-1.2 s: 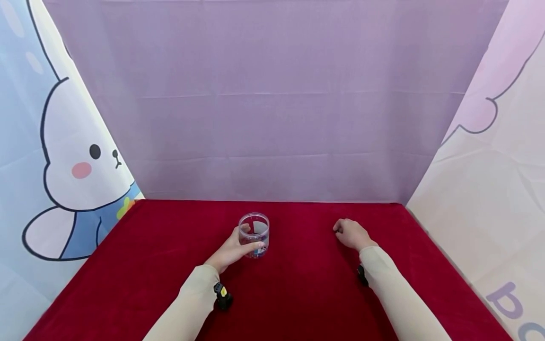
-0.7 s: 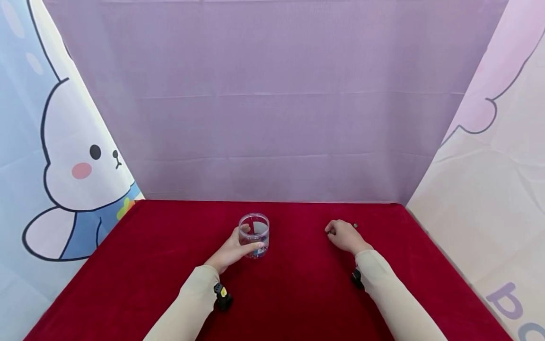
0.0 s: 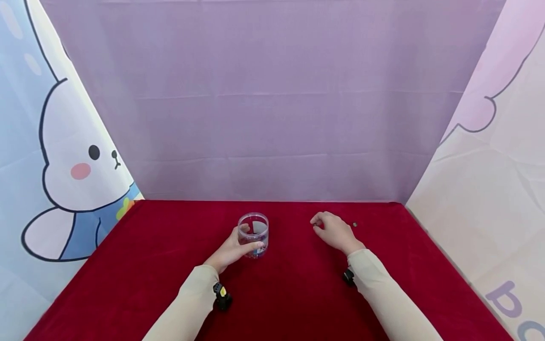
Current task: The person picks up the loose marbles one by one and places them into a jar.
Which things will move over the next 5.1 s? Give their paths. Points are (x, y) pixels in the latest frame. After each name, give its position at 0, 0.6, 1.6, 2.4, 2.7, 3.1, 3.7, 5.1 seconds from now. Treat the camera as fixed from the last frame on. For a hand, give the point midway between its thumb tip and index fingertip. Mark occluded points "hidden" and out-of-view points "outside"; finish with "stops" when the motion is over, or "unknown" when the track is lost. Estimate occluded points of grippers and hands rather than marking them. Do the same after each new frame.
small glass marble: (315, 224) (297, 220) (269, 221) (261, 225) hidden hidden hidden hidden
right hand: (311, 227) (293, 223) (265, 224) (257, 226) (260, 227) (266, 224) (283, 225) (337, 228)

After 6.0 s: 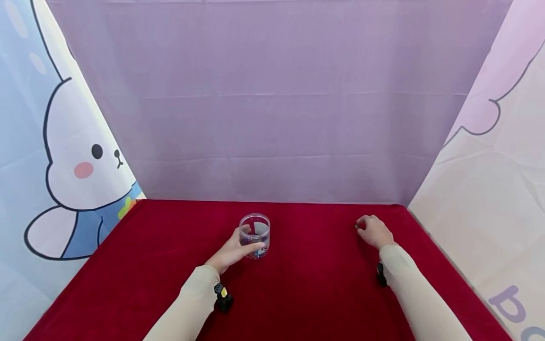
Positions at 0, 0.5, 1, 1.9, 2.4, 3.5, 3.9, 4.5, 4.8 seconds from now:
small glass marble: (357, 226) (356, 225) (357, 226) (357, 227) (356, 227) (340, 225) (327, 225) (311, 225) (297, 226)
right hand: (357, 229) (355, 227) (356, 229) (357, 230) (356, 230) (338, 228) (326, 228) (309, 228) (295, 229)

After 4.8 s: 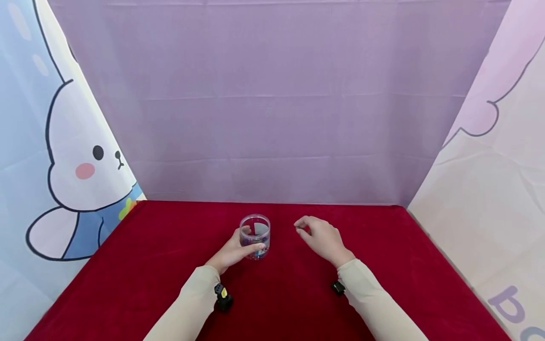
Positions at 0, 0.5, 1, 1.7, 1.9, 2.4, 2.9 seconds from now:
small glass marble: (297, 226) (279, 225) (264, 226) (260, 225) hidden hidden hidden
right hand: (295, 230) (277, 228) (262, 228) (258, 228) (258, 228) (262, 231) (273, 236)

